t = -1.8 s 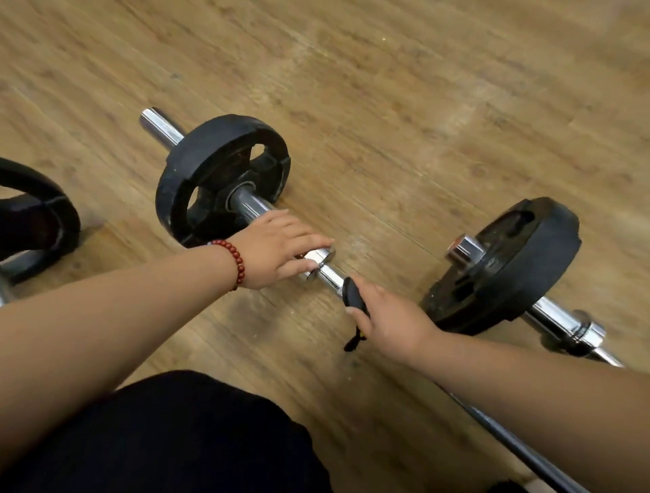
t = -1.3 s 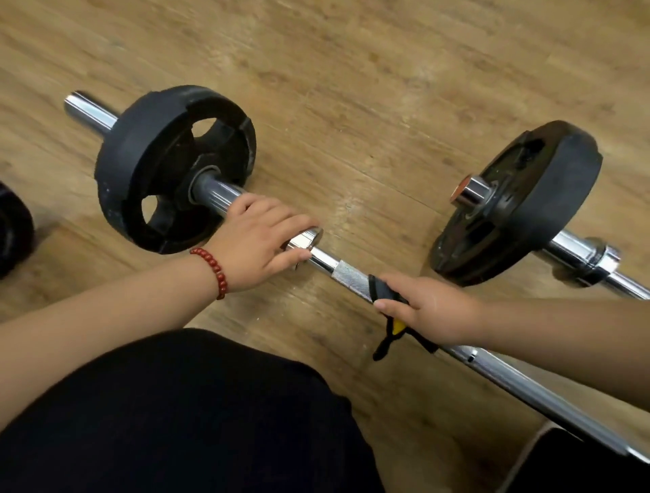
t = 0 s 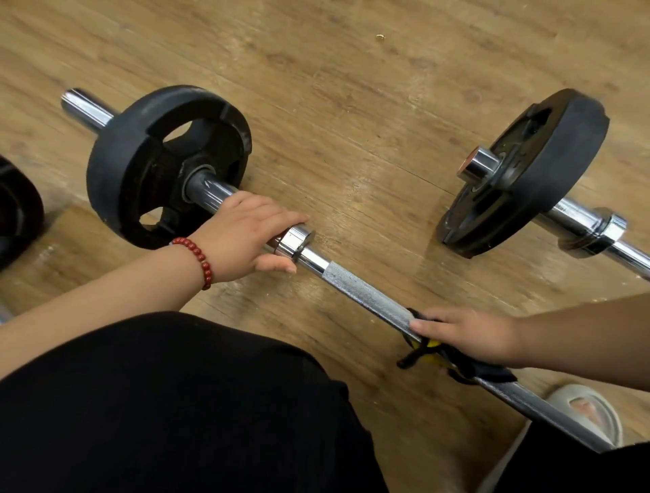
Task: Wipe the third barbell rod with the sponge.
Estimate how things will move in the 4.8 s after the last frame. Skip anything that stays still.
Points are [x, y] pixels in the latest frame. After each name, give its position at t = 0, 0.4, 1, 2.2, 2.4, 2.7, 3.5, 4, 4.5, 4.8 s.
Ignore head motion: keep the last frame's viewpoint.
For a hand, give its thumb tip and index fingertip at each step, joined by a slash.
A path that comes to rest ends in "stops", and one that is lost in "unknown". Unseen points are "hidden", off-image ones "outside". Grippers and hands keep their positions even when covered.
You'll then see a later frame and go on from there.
gray and yellow sponge cloth: [452, 356] [377, 297] [266, 194] [284, 198] [278, 202] [267, 192] [293, 224] [308, 235] [278, 235] [269, 222]
left hand: [300, 264]/[304, 216] [303, 256]/[305, 210] [237, 197]/[228, 161] [135, 136]/[117, 101] [131, 140]/[114, 104] [139, 129]/[119, 93] [133, 139]/[113, 101] [134, 138]/[115, 101] [137, 132]/[118, 96] [146, 122]/[128, 87]
right hand: [404, 325]/[413, 342] [351, 303]/[350, 278] [257, 200]/[259, 165] [223, 201]/[209, 150] [222, 228]/[193, 176] [229, 216]/[199, 167] [255, 189]/[255, 207] [268, 189]/[275, 212] [283, 272]/[264, 236] [270, 256]/[258, 234]

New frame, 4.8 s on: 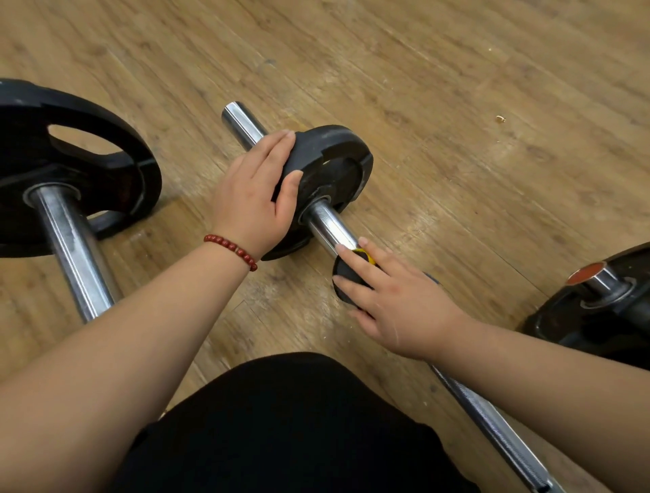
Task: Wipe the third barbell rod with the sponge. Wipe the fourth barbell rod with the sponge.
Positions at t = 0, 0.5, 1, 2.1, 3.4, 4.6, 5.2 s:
gray and yellow sponge cloth: [361, 276] [376, 280] [379, 280] [305, 153] hidden hidden hidden
left hand: [293, 167]/[286, 133] [301, 160]/[294, 127] [297, 163]/[291, 133] [263, 149]/[277, 150] unknown
right hand: [355, 312]/[344, 283] [371, 311]/[361, 285] [358, 290]/[361, 249] [285, 135]/[303, 152] unknown

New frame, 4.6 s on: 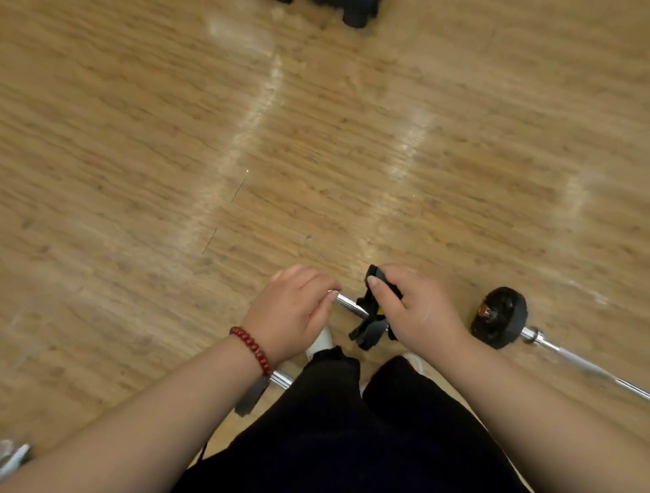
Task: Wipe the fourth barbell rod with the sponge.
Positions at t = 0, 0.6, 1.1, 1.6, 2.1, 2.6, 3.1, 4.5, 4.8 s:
gray and yellow sponge cloth: [376, 300] [420, 321] [400, 291] [427, 311] [451, 284] [402, 216] [349, 272] [355, 301] [352, 300]
left hand: [332, 292]/[337, 291] [361, 315]/[360, 315] [354, 266]/[355, 274] [388, 275]/[385, 281] [429, 254]/[422, 261] [397, 171]/[393, 185] [369, 238]/[364, 245] [373, 306]/[365, 305] [373, 307]/[367, 305]
right hand: [371, 278]/[380, 303] [423, 295]/[434, 326] [409, 272]/[407, 299] [435, 291]/[432, 317] [464, 266]/[454, 289] [422, 211]/[401, 224] [368, 275]/[349, 274] [363, 306]/[370, 317] [360, 303]/[368, 317]

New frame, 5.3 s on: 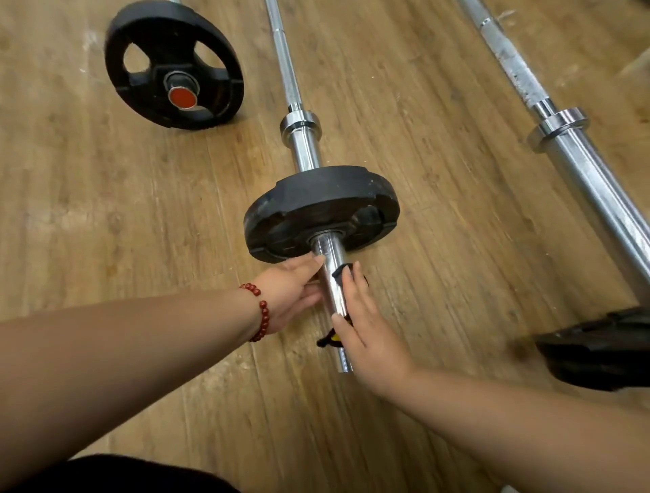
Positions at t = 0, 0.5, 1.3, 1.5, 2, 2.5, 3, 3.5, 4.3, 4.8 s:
gray and yellow sponge cloth: [345, 305] [352, 308] [353, 290] [350, 277] [339, 267] [322, 287] [326, 292] [308, 272] [301, 279] [309, 283]
left hand: [321, 259]/[333, 257] [320, 260]/[331, 258] [312, 249]/[311, 241] [319, 256]/[325, 261] [301, 237]/[315, 234] [299, 243]/[309, 249] [326, 273]/[328, 245] [298, 260]/[291, 252] [296, 242]/[303, 248] [306, 252]/[316, 257]
right hand: [330, 312]/[342, 264] [326, 308]/[333, 264] [347, 257]/[344, 251] [349, 244]/[342, 240] [362, 272]/[342, 239] [323, 272]/[340, 207] [319, 270]/[322, 268] [327, 293]/[353, 263] [321, 295]/[342, 259] [324, 297]/[346, 260]

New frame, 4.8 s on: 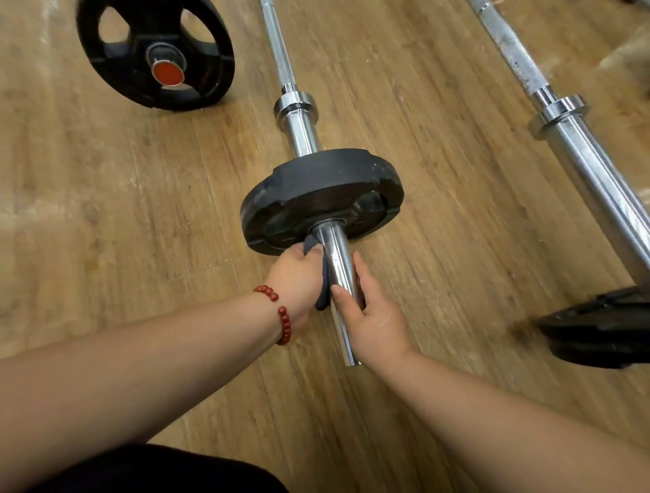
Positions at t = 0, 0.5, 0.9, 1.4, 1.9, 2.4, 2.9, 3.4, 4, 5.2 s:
gray and yellow sponge cloth: [318, 272] [327, 309] [331, 323] [350, 278] [347, 253] [340, 247] [359, 287] [393, 345] [380, 286] [378, 285]
left hand: [315, 240]/[324, 245] [325, 278]/[340, 286] [325, 292]/[338, 290] [319, 246]/[329, 236] [362, 286]/[364, 297] [363, 298]/[354, 302] [363, 348]/[357, 326] [350, 344]/[355, 329] [363, 299]/[359, 282] [375, 305]/[359, 304]
right hand: [337, 286]/[356, 247] [338, 286]/[356, 248] [341, 286]/[358, 245] [344, 267]/[337, 255] [352, 281]/[326, 250] [351, 263]/[323, 243] [363, 302]/[327, 285] [416, 359]/[376, 365] [369, 266]/[362, 240] [371, 280]/[371, 249]

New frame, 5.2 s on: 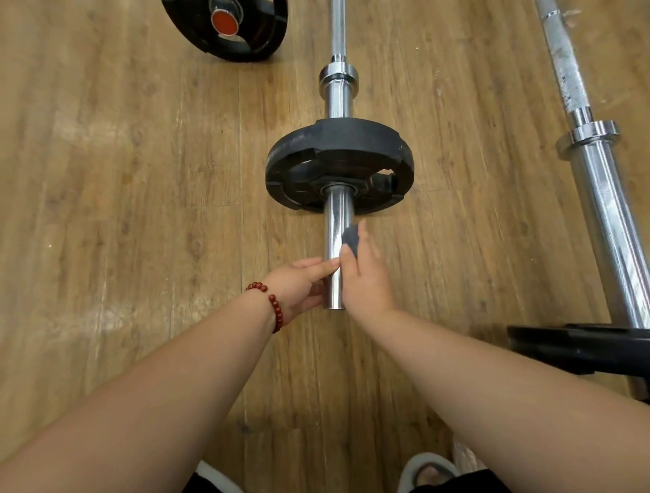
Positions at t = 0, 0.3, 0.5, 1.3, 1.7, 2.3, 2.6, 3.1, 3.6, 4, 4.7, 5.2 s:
gray and yellow sponge cloth: [351, 249] [350, 235] [354, 259] hidden hidden hidden hidden hidden hidden hidden outside [133, 32]
left hand: [343, 264]/[336, 266] [337, 263]/[336, 268] [324, 262]/[318, 250] unknown
right hand: [345, 242]/[356, 218] [338, 222]/[355, 202] [343, 252]/[348, 227] unknown

